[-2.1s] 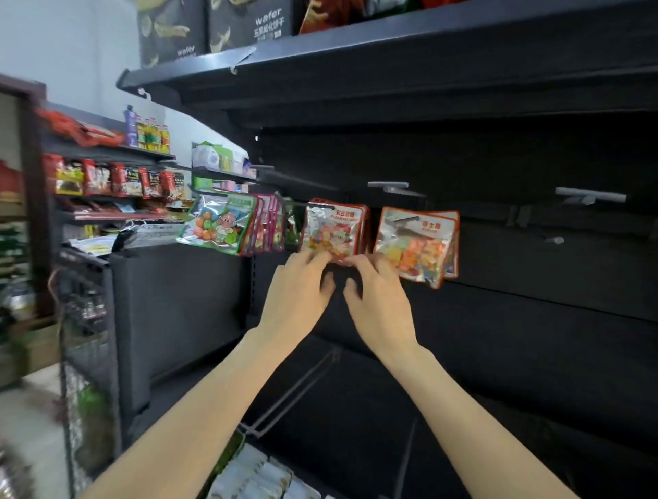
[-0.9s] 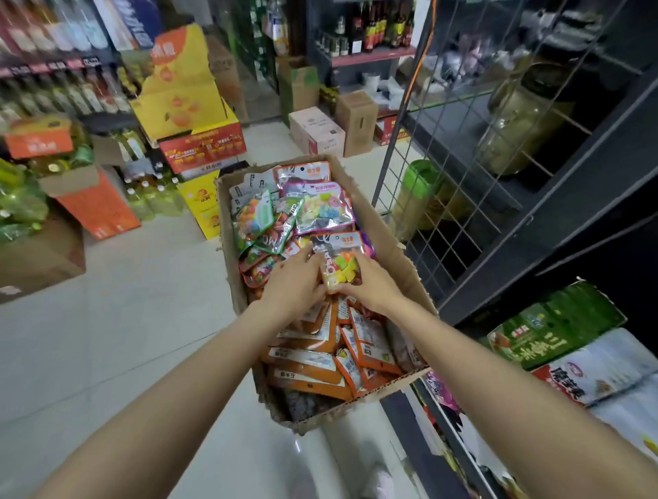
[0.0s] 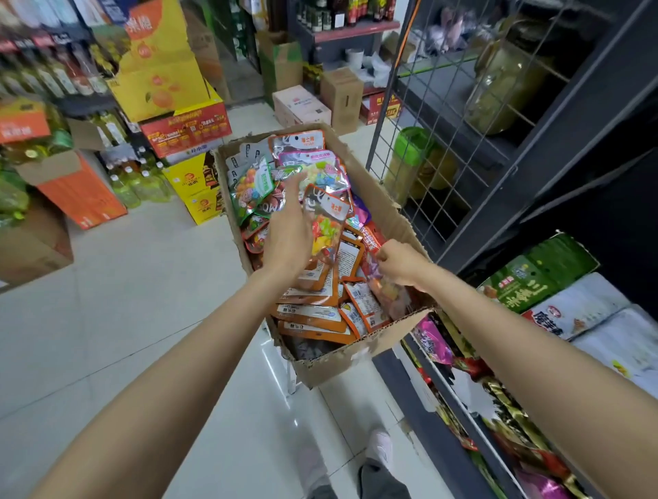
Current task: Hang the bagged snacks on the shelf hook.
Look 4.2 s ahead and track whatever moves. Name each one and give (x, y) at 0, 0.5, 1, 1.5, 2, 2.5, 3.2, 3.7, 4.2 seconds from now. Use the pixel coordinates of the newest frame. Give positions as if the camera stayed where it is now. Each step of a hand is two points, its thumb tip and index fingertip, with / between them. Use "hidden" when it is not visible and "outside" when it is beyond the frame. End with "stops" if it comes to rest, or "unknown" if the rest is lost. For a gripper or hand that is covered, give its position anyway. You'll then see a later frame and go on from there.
orange-edged bag of colorful candy: (323, 231) (527, 182) hidden hidden hidden hidden hidden hidden hidden
orange-edged bag of colorful candy: (387, 286) (542, 248) hidden hidden hidden hidden hidden hidden hidden
left hand: (304, 210)/(310, 179) (566, 185)/(501, 197) unknown
right hand: (388, 264)/(385, 271) (569, 198)/(558, 191) unknown

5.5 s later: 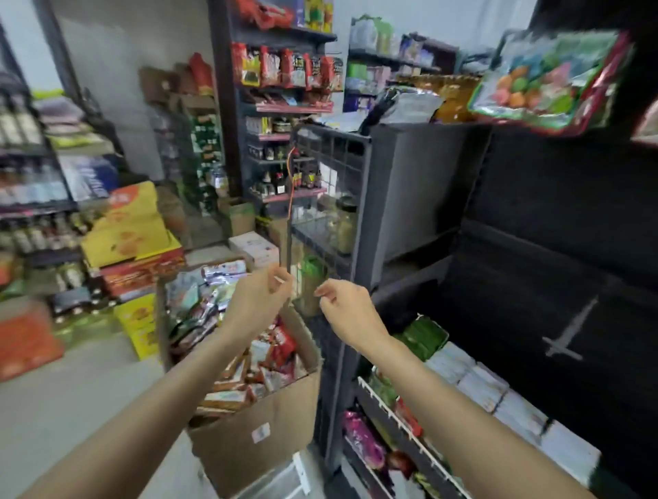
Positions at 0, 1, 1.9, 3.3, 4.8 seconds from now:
orange-edged bag of colorful candy: hidden (283, 387) (376, 218) outside outside
orange-edged bag of yellow and green candy: hidden (221, 377) (350, 225) outside outside
left hand: (285, 284)/(290, 288) (239, 388)/(231, 359) (351, 195)/(340, 229) outside outside
right hand: (324, 297)/(312, 297) (257, 371)/(267, 355) (375, 218)/(355, 221) outside outside

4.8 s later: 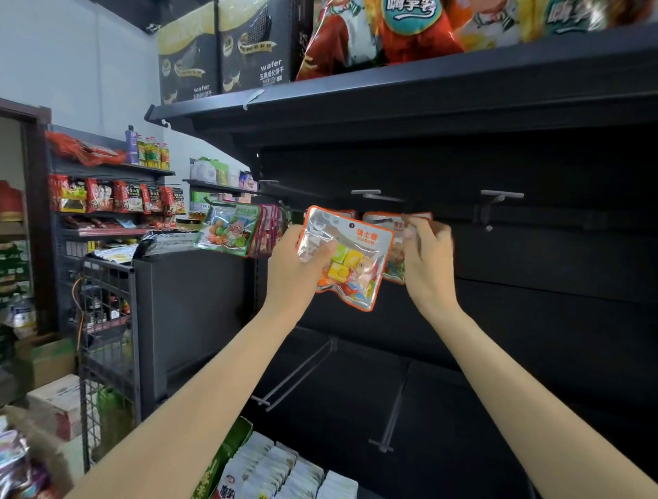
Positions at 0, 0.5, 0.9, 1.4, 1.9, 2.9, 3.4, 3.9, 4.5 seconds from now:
orange-edged bag of yellow and green candy: (344, 257) (367, 257) (370, 253) (384, 243) (404, 232) stops
left hand: (334, 239)/(324, 228) (353, 238)/(346, 211) (357, 250)/(349, 216) (385, 262)/(377, 226) (360, 249)/(362, 241) outside outside outside outside
right hand: (406, 231)/(404, 214) (381, 233)/(382, 203) (382, 250)/(389, 213) (406, 256)/(407, 208) (385, 252)/(377, 246) outside outside outside (20, 430)/(7, 436)

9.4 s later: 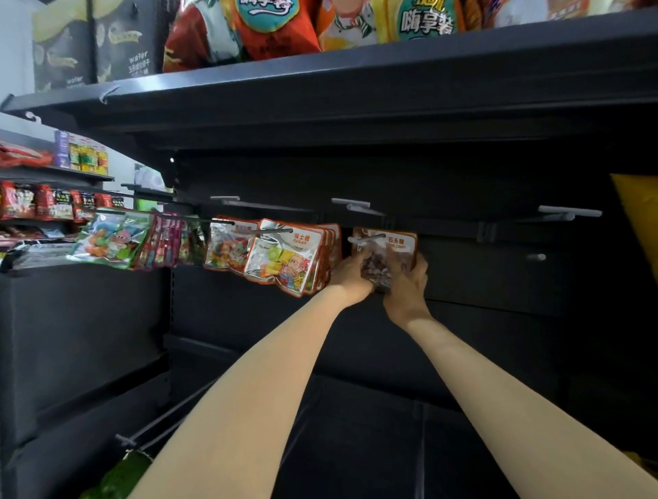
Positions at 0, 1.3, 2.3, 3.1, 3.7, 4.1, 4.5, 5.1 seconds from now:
silver bag of stone candy: hidden hidden outside outside outside (201, 366) (231, 305) (284, 284)
silver bag of stone candy: hidden hidden outside outside (28, 411) (298, 370) (346, 286) (373, 264)
left hand: (375, 278)/(372, 242) outside outside outside (18, 383)/outside (241, 325)/(237, 316) (250, 267)/(257, 252) (300, 255)/(300, 241)
right hand: (395, 294)/(391, 245) outside outside outside (63, 376)/(75, 402) (310, 356)/(317, 298) (358, 272)/(366, 225) (382, 276)/(390, 235)

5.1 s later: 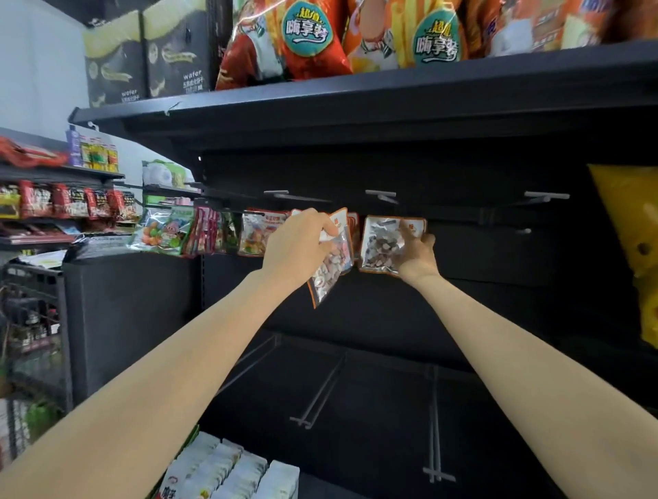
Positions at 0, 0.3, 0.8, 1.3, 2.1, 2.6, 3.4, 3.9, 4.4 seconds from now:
silver bag of stone candy: (330, 257) (341, 271) (378, 266) (384, 257) (398, 241) (387, 241) hidden hidden hidden
left hand: (337, 236)/(336, 225) (347, 256)/(351, 248) (383, 246)/(383, 218) (367, 250)/(370, 219) (383, 252)/(387, 223) (277, 256)/(281, 250) outside outside outside
right hand: (399, 254)/(404, 220) (393, 253)/(402, 226) (398, 238)/(397, 205) (405, 238)/(411, 206) (415, 252)/(415, 215) (298, 261)/(292, 257) outside outside outside

